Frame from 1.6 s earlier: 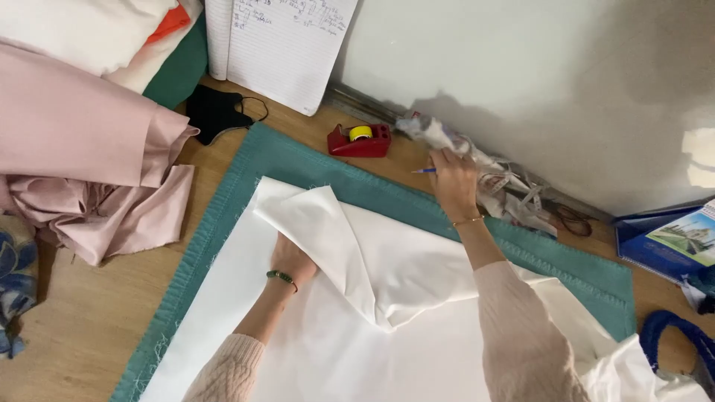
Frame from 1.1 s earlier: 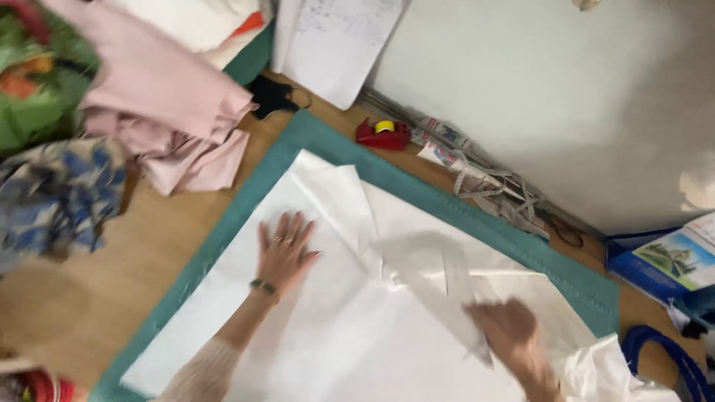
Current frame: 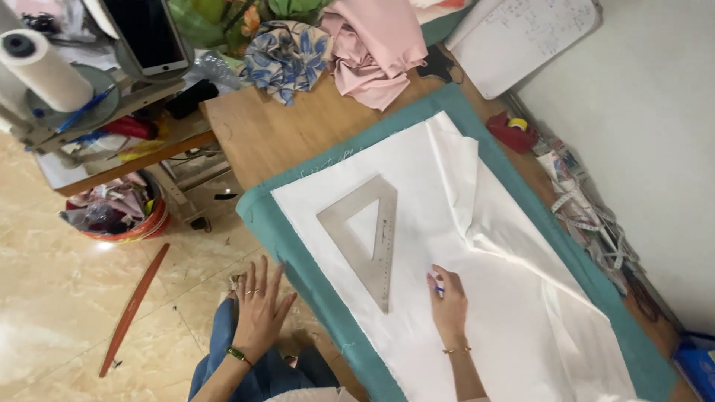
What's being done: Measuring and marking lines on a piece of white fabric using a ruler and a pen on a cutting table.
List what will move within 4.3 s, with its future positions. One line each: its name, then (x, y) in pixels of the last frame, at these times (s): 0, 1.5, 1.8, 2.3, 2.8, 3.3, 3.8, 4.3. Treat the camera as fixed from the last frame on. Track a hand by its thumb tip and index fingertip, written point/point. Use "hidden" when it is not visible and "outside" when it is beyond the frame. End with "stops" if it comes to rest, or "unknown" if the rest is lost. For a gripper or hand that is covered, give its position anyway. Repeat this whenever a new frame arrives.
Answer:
clear triangular set square: (364, 232) (347, 217) (347, 217) (341, 224) stops
blue pen: (439, 289) (371, 260) (372, 258) (368, 263) stops
left hand: (293, 296)/(281, 263) (290, 215)/(308, 197) (291, 214)/(307, 197) (287, 211)/(301, 204) stops
right hand: (430, 278)/(430, 268) (354, 249)/(377, 241) (354, 249)/(377, 240) (346, 255)/(371, 246) stops

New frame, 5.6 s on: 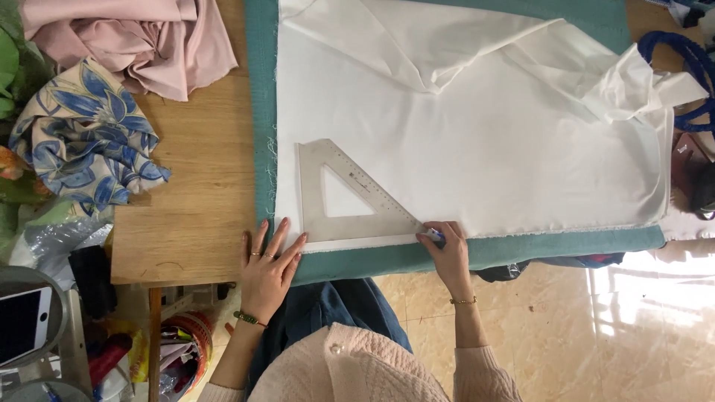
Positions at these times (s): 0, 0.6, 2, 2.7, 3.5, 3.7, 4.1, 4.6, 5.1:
blue pen: (433, 236) (406, 276) (433, 255) (367, 257) (336, 259) (335, 260) (414, 259) (412, 198) (295, 213)
left hand: (300, 253)/(309, 236) (316, 226)/(329, 216) (331, 232)/(365, 228) (331, 235)/(365, 227) (332, 238)/(366, 228) (334, 238)/(368, 228) (333, 236)/(365, 227) (349, 248)/(344, 227) (358, 233)/(325, 212)
right hand: (417, 236)/(425, 225) (412, 264)/(399, 261) (418, 251)/(417, 248) (356, 254)/(354, 254) (325, 258)/(327, 253) (320, 258)/(322, 254) (396, 253)/(395, 250) (415, 191)/(406, 192) (291, 218)/(291, 217)

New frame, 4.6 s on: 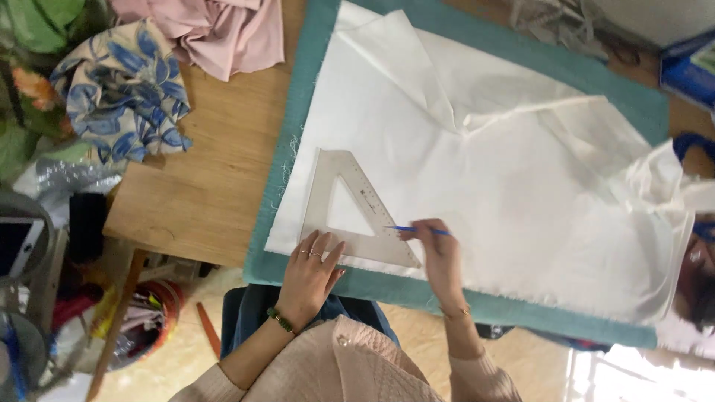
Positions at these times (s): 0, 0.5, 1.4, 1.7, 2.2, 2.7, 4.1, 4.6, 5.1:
clear triangular set square: (347, 212) (347, 212) (347, 212) (347, 212) (349, 215) (212, 198) (204, 158) stops
blue pen: (419, 230) (302, 213) (351, 103) (395, 198) (397, 212) (297, 202) hidden hidden (374, 134)
left hand: (344, 262)/(344, 240) (356, 249)/(330, 220) unknown
right hand: (423, 224)/(414, 222) (297, 217)/(297, 217) (338, 112)/(342, 116) (381, 195)/(377, 189) (383, 211)/(381, 207) (282, 210)/(281, 209) (504, 17)/(500, 30) (499, 17)/outside (382, 106)/(359, 102)

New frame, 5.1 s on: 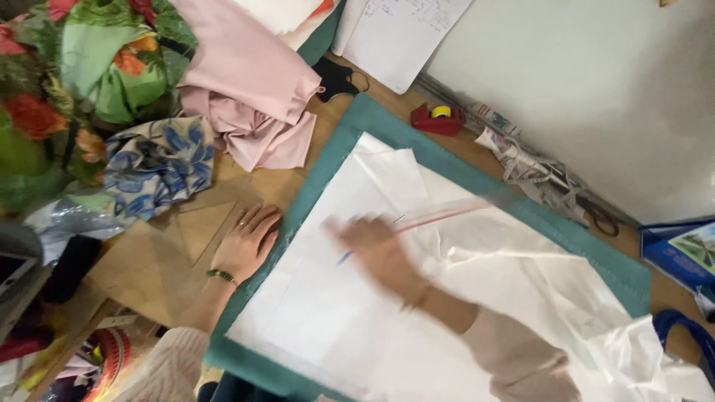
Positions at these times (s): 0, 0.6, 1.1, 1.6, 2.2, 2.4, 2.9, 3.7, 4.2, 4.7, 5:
blue pen: (350, 254) (204, 360) (367, 224) (353, 211) (297, 384) (290, 390) (296, 387) (335, 331) (355, 203) (356, 189) (348, 205)
long clear ruler with red markings: (430, 217) (308, 268) (228, 281) (278, 282) (280, 281) (279, 281) (278, 280) (278, 285) (283, 279) stops
left hand: (277, 233)/(280, 215) (257, 310)/(269, 302) (183, 344)/(186, 315) (229, 355)/(228, 325) (236, 352)/(237, 327) (236, 350)/(237, 326) (238, 349)/(240, 325) (273, 275)/(290, 264) (304, 240)/(322, 214) (294, 243)/(321, 213) (296, 245)/(321, 213)
right hand: (362, 231)/(343, 223) (220, 398)/(198, 376) (358, 225)/(359, 219) (350, 214)/(353, 216) (278, 387)/(290, 390) (275, 389)/(277, 390) (282, 387)/(282, 388) (336, 326)/(324, 330) (360, 208)/(355, 197) (359, 192)/(356, 182) (342, 207)/(341, 197)

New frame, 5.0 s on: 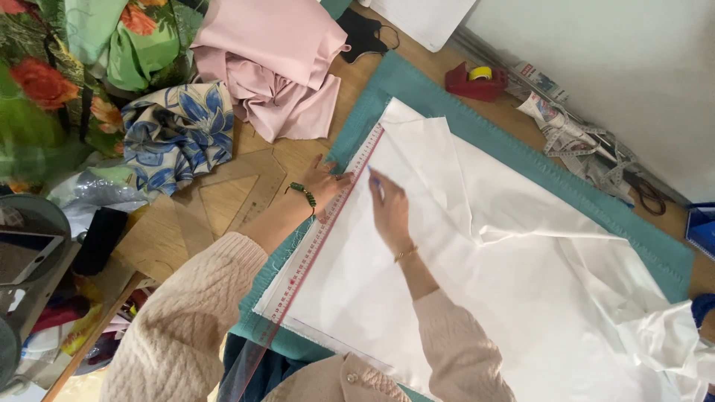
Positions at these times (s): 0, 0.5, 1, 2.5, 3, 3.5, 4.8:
blue pen: (377, 181) (318, 337) (388, 331) hidden (337, 214) (336, 210) (449, 386)
long clear ruler with red markings: (307, 252) (307, 252) (304, 253) (290, 284) (302, 259) (305, 263) (409, 359)
left hand: (320, 218)/(346, 186) (320, 226)/(341, 197) (263, 365)/(229, 340) unknown
right hand: (371, 182)/(369, 172) (317, 346)/(307, 343) (388, 330)/(373, 317) (300, 287)/(291, 269) (312, 231)/(301, 227) (324, 241)/(307, 237) (435, 386)/(437, 360)

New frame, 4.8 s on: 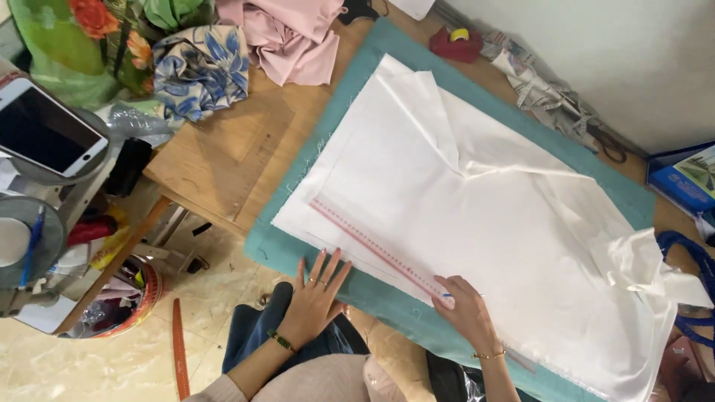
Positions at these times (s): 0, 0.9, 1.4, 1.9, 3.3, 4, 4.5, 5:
blue pen: (448, 295) (453, 302) (450, 306) (453, 301) (325, 264) (339, 256) hidden hidden
long clear ruler with red markings: (411, 275) (424, 280) (424, 279) (422, 279) (363, 267) stops
left hand: (349, 303)/(351, 263) (325, 269)/(313, 246) (324, 272)/(313, 250) (319, 269)/(306, 246) (358, 253)/(350, 247) (364, 251)/(362, 244) (365, 244)/(368, 248) (409, 296)/(410, 289)
right hand: (435, 296)/(436, 275) (437, 298)/(440, 281) (436, 294)/(443, 280) (440, 293)/(449, 280) (321, 268)/(313, 260) (341, 264)/(334, 259) unknown

